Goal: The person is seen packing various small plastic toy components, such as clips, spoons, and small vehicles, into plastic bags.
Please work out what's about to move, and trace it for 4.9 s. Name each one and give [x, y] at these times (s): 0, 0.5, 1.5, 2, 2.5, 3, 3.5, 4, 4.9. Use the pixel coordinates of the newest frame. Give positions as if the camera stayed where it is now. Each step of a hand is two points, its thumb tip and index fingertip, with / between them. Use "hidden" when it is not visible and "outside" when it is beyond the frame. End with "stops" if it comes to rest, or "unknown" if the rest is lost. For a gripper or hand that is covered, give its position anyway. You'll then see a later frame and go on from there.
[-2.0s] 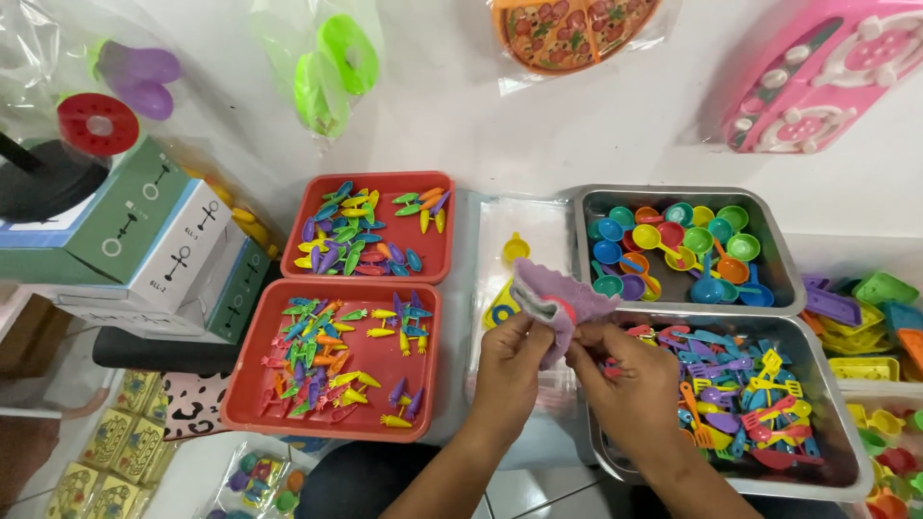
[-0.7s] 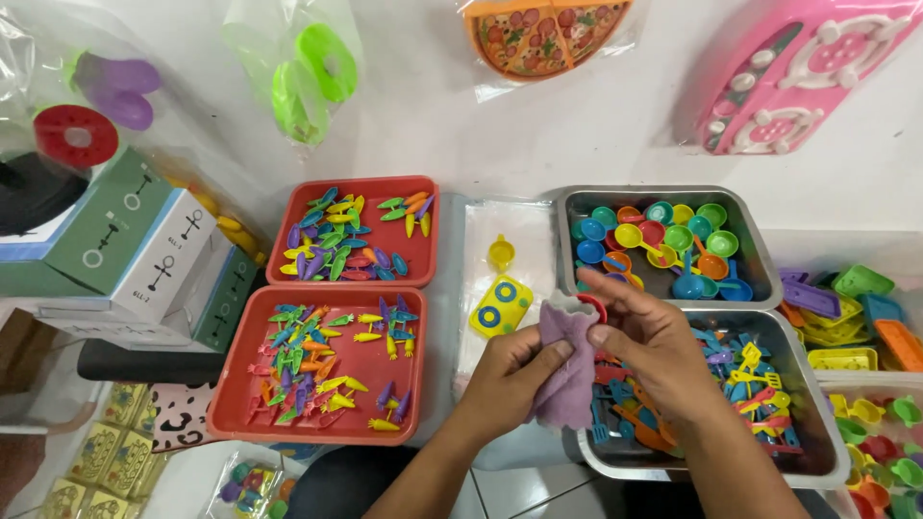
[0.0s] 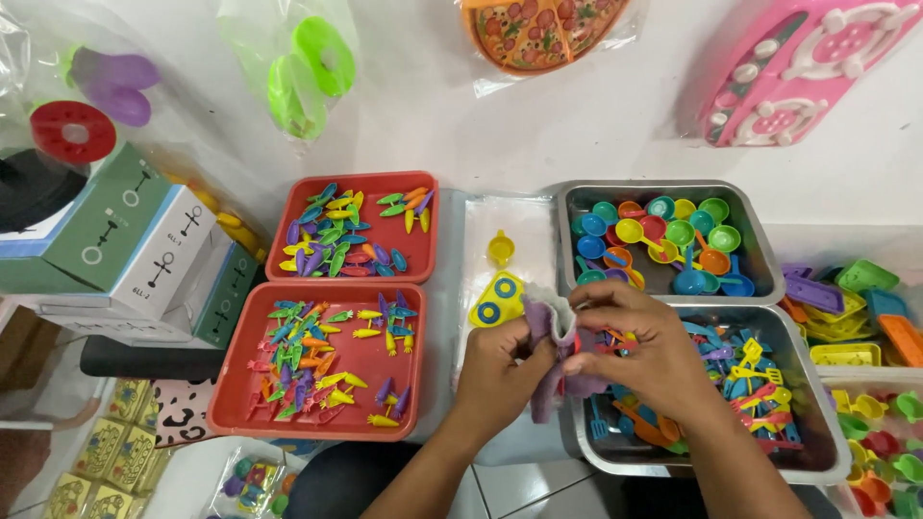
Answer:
purple cleaning cloth: [552, 350] [512, 303] [506, 292] [539, 301] [565, 341] [519, 315] [404, 266] [416, 270] [405, 270]
small red toy pan: [575, 343] [527, 303] [542, 331] [556, 316] [623, 288] [699, 256] [606, 262] [517, 275] [517, 275]
left hand: [552, 346]/[557, 351] [517, 322]/[512, 309] [510, 317]/[508, 313] [539, 329]/[550, 316] [558, 350]/[560, 354] [495, 309]/[529, 306] [387, 279]/[393, 260] [405, 262]/[410, 256] [403, 261]/[399, 256]
right hand: [564, 372]/[565, 331] [552, 337]/[552, 317] [552, 353]/[544, 329] [559, 349]/[563, 331] [587, 354]/[578, 305] [684, 277]/[700, 248] [589, 273]/[595, 234] [520, 274]/[515, 245] [648, 382]/[648, 358]

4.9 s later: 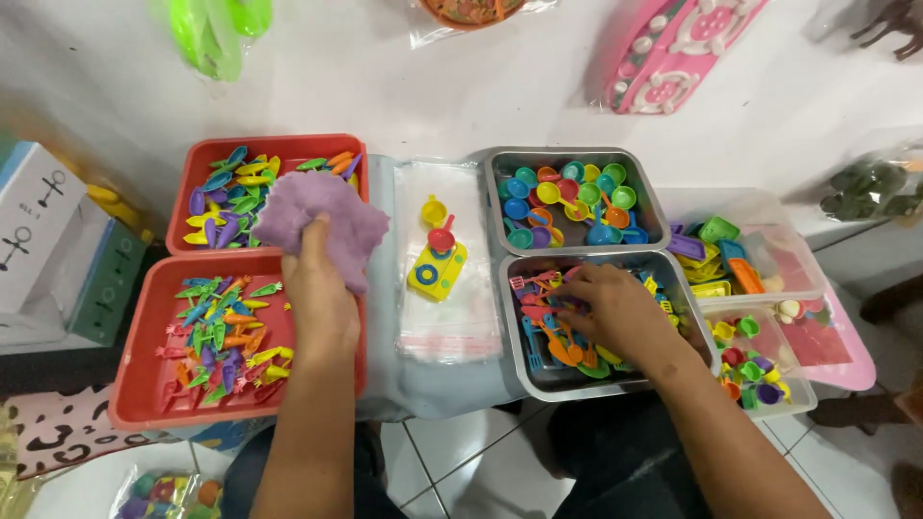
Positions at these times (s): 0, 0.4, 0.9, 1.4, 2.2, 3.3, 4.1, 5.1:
purple cleaning cloth: [325, 223] [339, 215] [451, 251] [462, 254] [486, 254] [474, 261] [480, 270] [452, 262]
red toy cutlery set: [545, 293] [558, 269] [526, 219] [505, 240] [525, 231] [502, 232] [507, 230] [491, 252]
left hand: [323, 212]/[315, 210] [342, 211]/[332, 213] [440, 236]/[446, 255] [476, 256]/[478, 252] [450, 271]/[467, 262] [472, 255]/[482, 245] [476, 255]/[480, 259] [421, 241]/[447, 234]
right hand: [560, 318]/[558, 298] [571, 281]/[567, 277] [561, 211]/[553, 213] [494, 281]/[500, 248] [513, 264]/[521, 221] [500, 287]/[521, 226] [509, 262]/[502, 250] [481, 327]/[481, 229]

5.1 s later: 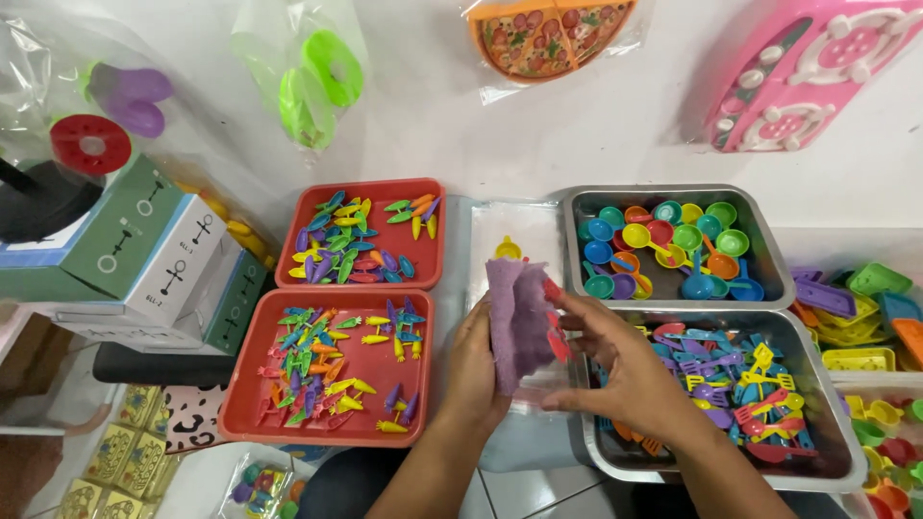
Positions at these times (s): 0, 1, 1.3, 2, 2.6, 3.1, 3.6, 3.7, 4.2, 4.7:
purple cleaning cloth: [518, 323] [557, 338] [553, 345] [549, 334] [544, 356] [539, 350] [541, 339] [536, 318] [521, 301] [551, 335]
red toy cutlery set: [555, 320] [582, 319] [591, 326] [585, 318] [575, 327] [572, 324] [590, 324] [586, 307] [590, 332] [581, 348]
left hand: [488, 300]/[515, 294] [530, 338]/[546, 329] [555, 330]/[559, 334] [548, 325]/[557, 324] [562, 342]/[553, 331] [557, 339]/[552, 323] [554, 321]/[551, 320] [538, 304]/[542, 304] [499, 293]/[517, 289] [535, 346]/[562, 316]
right hand: [538, 400]/[548, 293] [595, 325]/[603, 311] [585, 335]/[588, 320] [593, 322]/[581, 311] [582, 337]/[571, 324] [584, 335]/[573, 321] [598, 292]/[603, 277] [607, 280]/[611, 267] [604, 286]/[607, 273] [578, 306]/[586, 288]

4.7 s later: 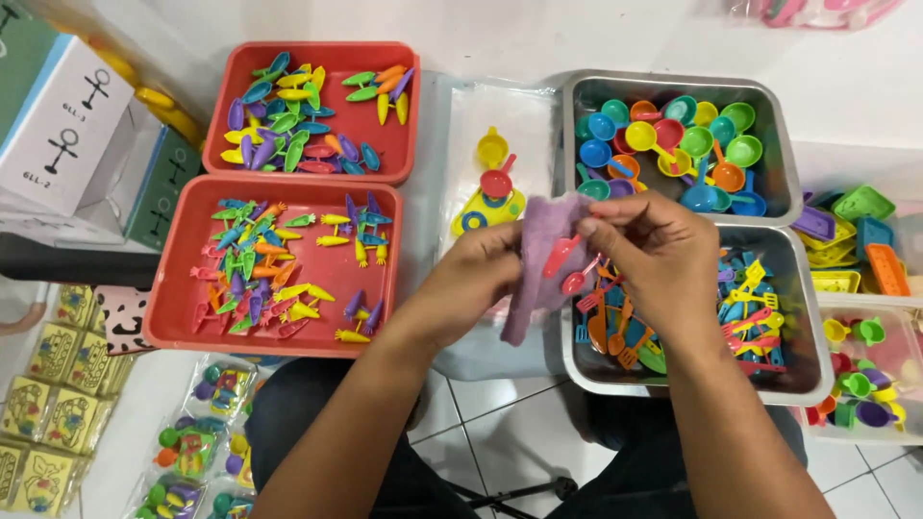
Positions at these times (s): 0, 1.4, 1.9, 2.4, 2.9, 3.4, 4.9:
purple cleaning cloth: [547, 259] [559, 275] [554, 272] [407, 173] [384, 182] [550, 258] [651, 204]
red toy cutlery set: [580, 277] [619, 248] [616, 259] [633, 217] [503, 261] stops
left hand: [527, 272]/[561, 239] [549, 283]/[553, 257] [545, 278]/[548, 266] [348, 177]/[401, 136] [366, 172]/[391, 169] [495, 273]/[498, 232] [272, 96]/[281, 91]
right hand: [581, 227]/[593, 207] [605, 236]/[603, 222] [605, 248]/[604, 231] [655, 192]/[661, 184] [497, 211]/[525, 162] [591, 242]/[580, 223] [683, 201]/[668, 183]

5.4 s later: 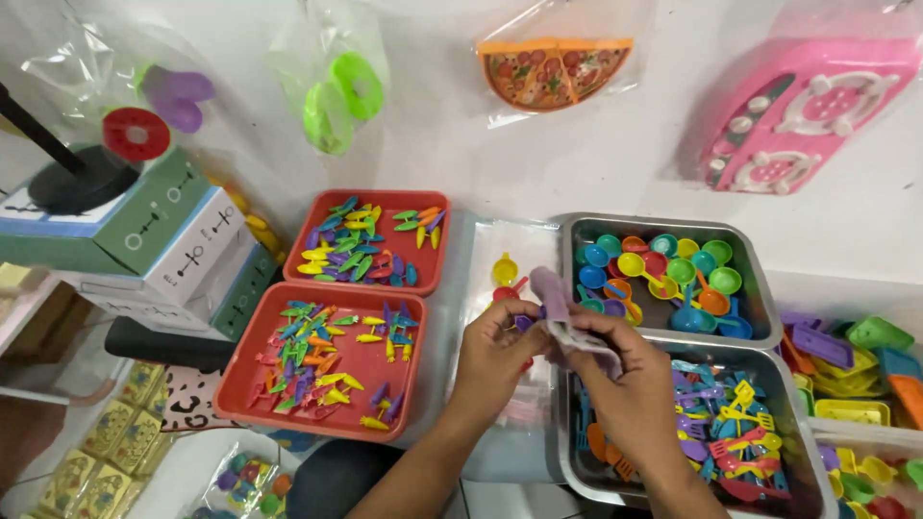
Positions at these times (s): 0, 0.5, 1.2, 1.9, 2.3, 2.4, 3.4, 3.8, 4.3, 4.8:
purple cleaning cloth: [567, 321] [537, 338] [545, 345] [553, 355] [550, 356] [546, 355] [543, 350] [541, 339] [545, 342] [565, 328]
left hand: [542, 342]/[542, 309] [526, 356]/[531, 335] [521, 352]/[525, 343] [528, 355]/[526, 346] [528, 354]/[530, 345] [528, 353]/[527, 345] [524, 356]/[528, 336] [528, 362]/[532, 347] [531, 356]/[539, 334] [517, 346]/[516, 316]
right hand: [572, 360]/[567, 326] [556, 364]/[547, 325] [557, 361]/[552, 334] [561, 358]/[549, 337] [560, 360]/[552, 339] [559, 362]/[546, 336] [555, 368]/[548, 336] [561, 364]/[549, 333] [563, 358]/[548, 321] [587, 341]/[582, 311]

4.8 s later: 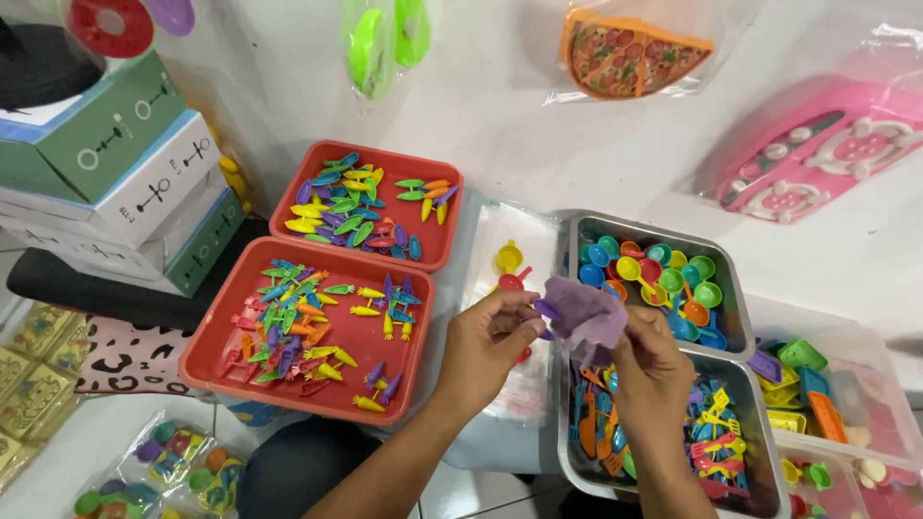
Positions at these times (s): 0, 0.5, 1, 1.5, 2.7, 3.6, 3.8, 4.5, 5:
purple cleaning cloth: [586, 317] [563, 329] [585, 319] [567, 338] [574, 344] [580, 343] [576, 338] [572, 328] [572, 324]
purple toy vegetable piece: [545, 313] [545, 303] [578, 316] [552, 310] [573, 332] [557, 342] [552, 342] stops
left hand: [539, 330]/[539, 300] [543, 328]/[537, 295] [556, 337]/[557, 312] [544, 331]/[540, 299] [564, 352]/[562, 312] [560, 358]/[571, 324] [558, 356]/[566, 322] [573, 364]/[559, 321] [576, 363]/[564, 326]
right hand: [608, 331]/[606, 302] [567, 341]/[565, 313] [578, 343]/[576, 320] [659, 339]/[589, 317] [588, 355]/[577, 331] [577, 356]/[584, 341] [579, 351]/[581, 329] [588, 344]/[582, 311] [589, 339]/[585, 309]

